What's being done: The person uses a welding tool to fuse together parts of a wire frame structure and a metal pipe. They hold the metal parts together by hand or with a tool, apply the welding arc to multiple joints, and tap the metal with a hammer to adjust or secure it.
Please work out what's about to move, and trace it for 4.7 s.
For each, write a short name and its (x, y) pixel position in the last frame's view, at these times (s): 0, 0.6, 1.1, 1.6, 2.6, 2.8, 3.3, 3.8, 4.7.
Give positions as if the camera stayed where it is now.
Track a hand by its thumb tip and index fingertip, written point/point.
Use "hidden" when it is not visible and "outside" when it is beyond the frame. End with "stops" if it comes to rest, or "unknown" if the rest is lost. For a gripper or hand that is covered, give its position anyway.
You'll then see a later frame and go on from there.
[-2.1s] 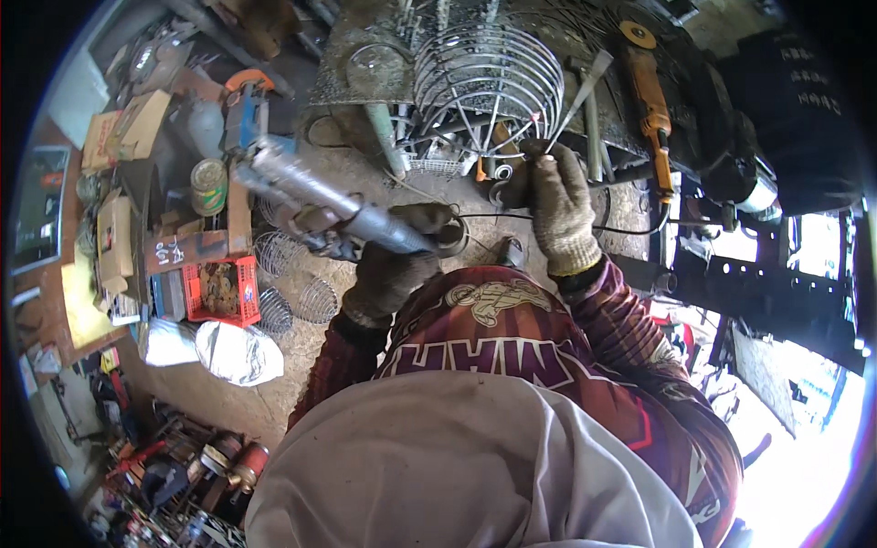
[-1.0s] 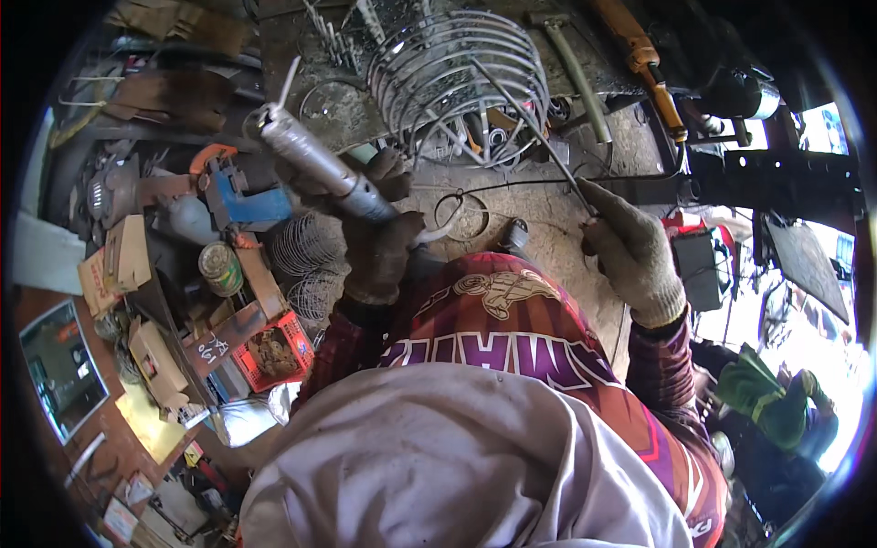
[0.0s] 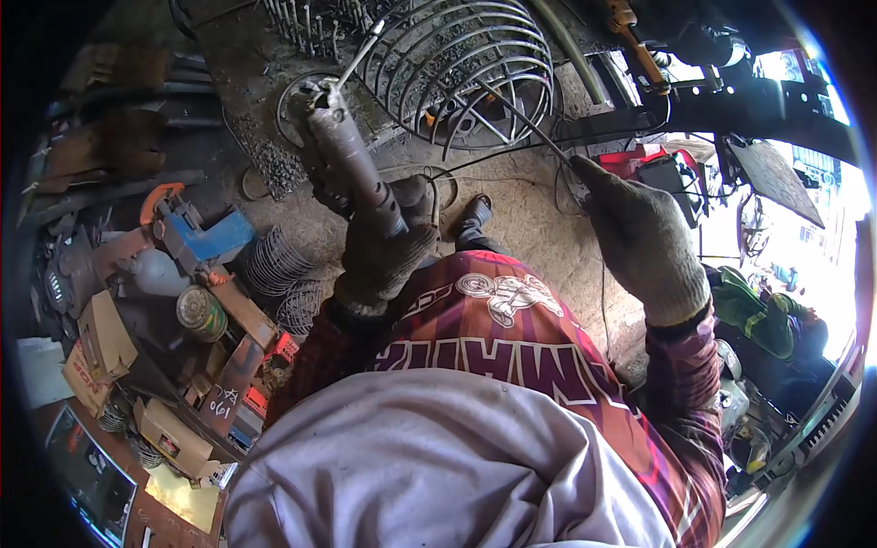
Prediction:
welding electrode holder: (351, 162) (367, 146) (369, 150) (357, 168) (330, 185) (352, 160) (366, 107) (396, 102) (428, 90)
straight thin metal rod: (526, 123) (514, 146) (515, 149) (514, 147) (500, 159) (508, 153) (510, 152) (512, 151) (522, 147)
left hand: (430, 231)/(406, 191) (430, 226)/(419, 183) (422, 230)/(413, 194) (414, 249)/(409, 217) (405, 252)/(397, 222) (430, 223)/(422, 187) (447, 164)/(430, 145) (456, 156)/(426, 139) (465, 135)/(420, 116)
right hand: (600, 202)/(581, 157) (577, 243)/(565, 198) (576, 235)/(564, 190) (570, 231)/(560, 187) (559, 251)/(546, 196) (562, 243)/(552, 195) (560, 246)/(554, 194) (567, 244)/(557, 199) (583, 234)/(571, 192)

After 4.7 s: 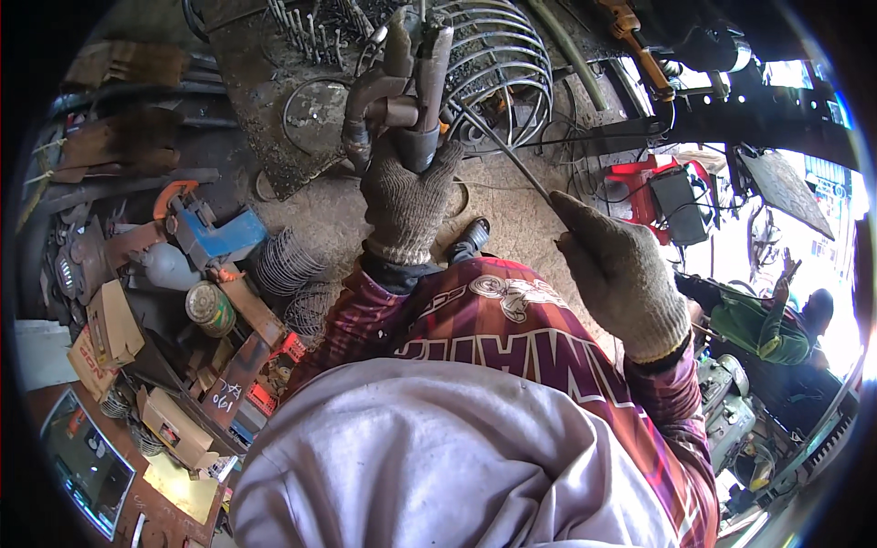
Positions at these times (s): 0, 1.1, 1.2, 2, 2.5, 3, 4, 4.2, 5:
welding electrode holder: (422, 99) (395, 97) (396, 97) (403, 90) (432, 100) (416, 96) (414, 94) (412, 90) (397, 98)
right hand: (572, 241)/(560, 199) (564, 257)/(555, 208) (564, 257)/(555, 209) (569, 265)/(559, 217) (583, 253)/(573, 205) (581, 257)/(570, 206) (568, 243)/(556, 194) (582, 240)/(565, 193) (577, 241)/(562, 192)

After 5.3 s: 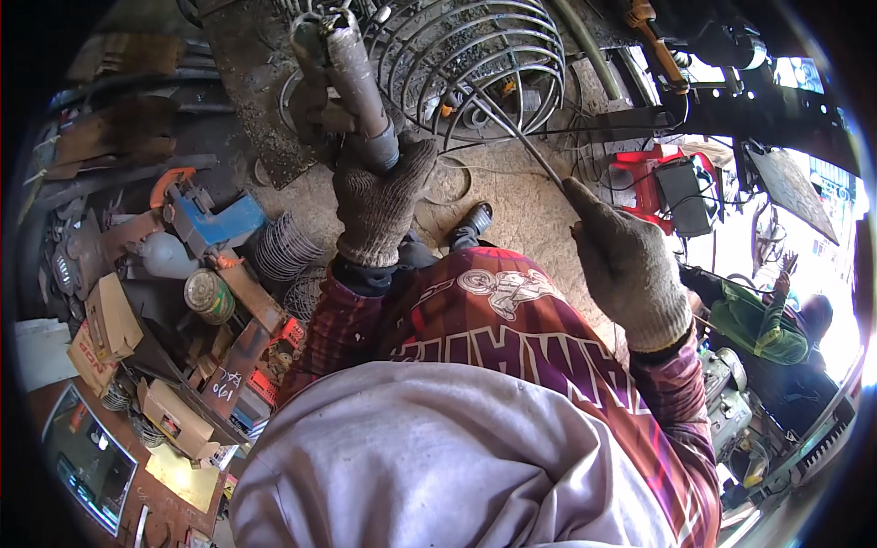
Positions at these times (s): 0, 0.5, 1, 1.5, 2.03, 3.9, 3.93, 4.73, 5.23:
welding electrode holder: (359, 93) (387, 88) (327, 133) (366, 179) (377, 161) hidden hidden (382, 158) (374, 153)
left hand: (428, 143)/(404, 126) (443, 148)/(412, 129) (398, 191)/(386, 164) (392, 233)/(385, 222) (391, 225)/(382, 214) (384, 225)/(385, 207) stops
right hand: (584, 233)/(572, 182) (576, 241)/(563, 189) (572, 239)/(559, 190) (574, 238)/(563, 189) (574, 235)/(561, 187) (577, 237)/(562, 195) (577, 238)/(563, 195) (578, 236)/(567, 202) (574, 235)/(562, 188)

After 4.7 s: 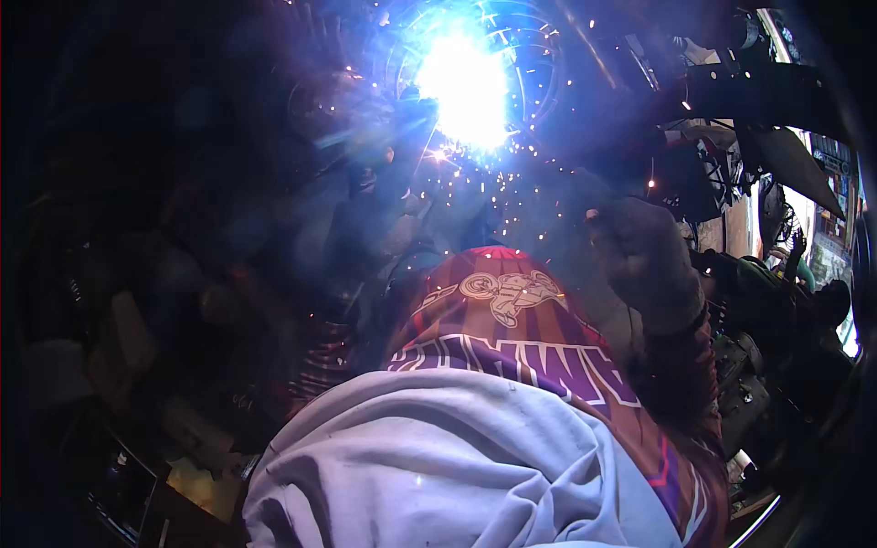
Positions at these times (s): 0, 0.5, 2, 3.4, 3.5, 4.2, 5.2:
welding electrode holder: (401, 153) (393, 148) hidden hidden hidden (364, 142) (348, 152)
straight thin metal rod: hidden (532, 130) hidden hidden hidden (532, 130) (553, 129)
left hand: (409, 216)/(410, 202) (409, 217)/(410, 203) (409, 210)/(405, 193) (413, 216)/(404, 197) (413, 215)/(404, 196) (413, 215)/(401, 195) (395, 220)/(390, 200)
right hand: (602, 218)/(589, 186) (598, 218)/(583, 173) (596, 215)/(582, 169) (596, 224)/(584, 196) (596, 218)/(585, 190) (596, 215)/(578, 169) (631, 228)/(617, 186)

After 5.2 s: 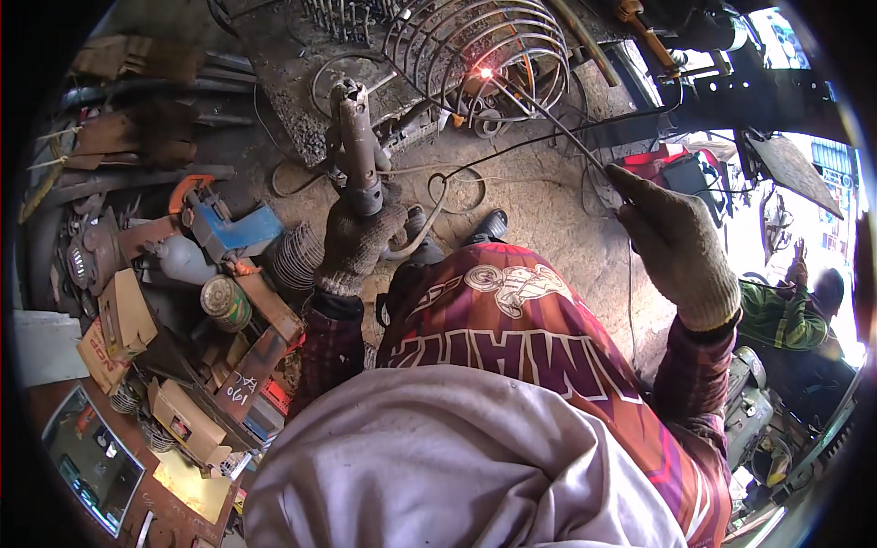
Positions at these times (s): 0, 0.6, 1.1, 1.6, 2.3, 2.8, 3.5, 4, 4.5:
welding electrode holder: (358, 145) (363, 151) (365, 154) (369, 151) (362, 153) (345, 154) (377, 218) (383, 260) (339, 211)
straight thin metal rod: (552, 122) (533, 121) (535, 121) (532, 118) (533, 119) (583, 161) (599, 162) (600, 95) (599, 15)
left hand: (400, 213)/(396, 194) (401, 212)/(400, 205) (407, 219)/(401, 205) (411, 220)/(406, 198) (406, 226)/(401, 204) (396, 226)/(388, 205) (458, 245)/(437, 228) (467, 263)/(445, 247) (422, 217)/(405, 203)
right hand: (629, 215)/(615, 176) (608, 183)/(584, 146) (607, 178)/(579, 141) (611, 171)/(583, 135) (605, 167)/(580, 136) (636, 225)/(623, 191) (618, 220)/(614, 198) (619, 159)/(614, 134) (628, 77)/(619, 56)

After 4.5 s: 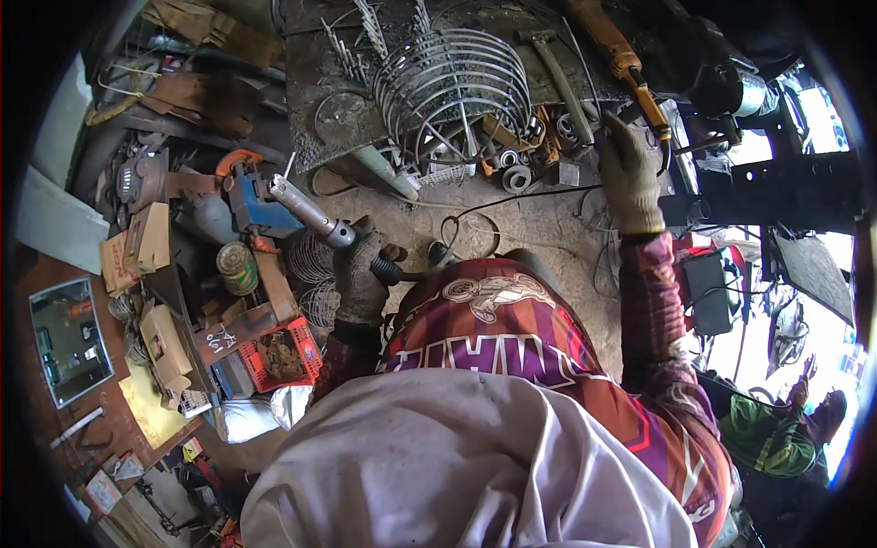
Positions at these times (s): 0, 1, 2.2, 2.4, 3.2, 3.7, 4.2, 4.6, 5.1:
welding electrode holder: (311, 212) (320, 245) (283, 248) (281, 249) (438, 210) (552, 231) (658, 212) (691, 159) (609, 168)
thin metal wire ring: (343, 118) (343, 118) (329, 101) (304, 131) (486, 216) (479, 231) (473, 243) (486, 235) (509, 222)
left hand: (373, 236)/(369, 222) (392, 248)/(386, 238) (336, 262)/(332, 245) (338, 260)/(331, 237) (482, 272)/(475, 238) (559, 279)/(559, 237) (500, 271)/(495, 255) (513, 273)/(480, 213) (484, 256)/(494, 210)
right hand: (606, 138)/(603, 115) (530, 21)/(527, 10) (325, 91)/(318, 92) (314, 102)/(304, 97) (506, 214)/(497, 191) (537, 288)/(532, 240) (660, 243)/(645, 196) (661, 215)/(639, 189) (564, 241)/(561, 209)

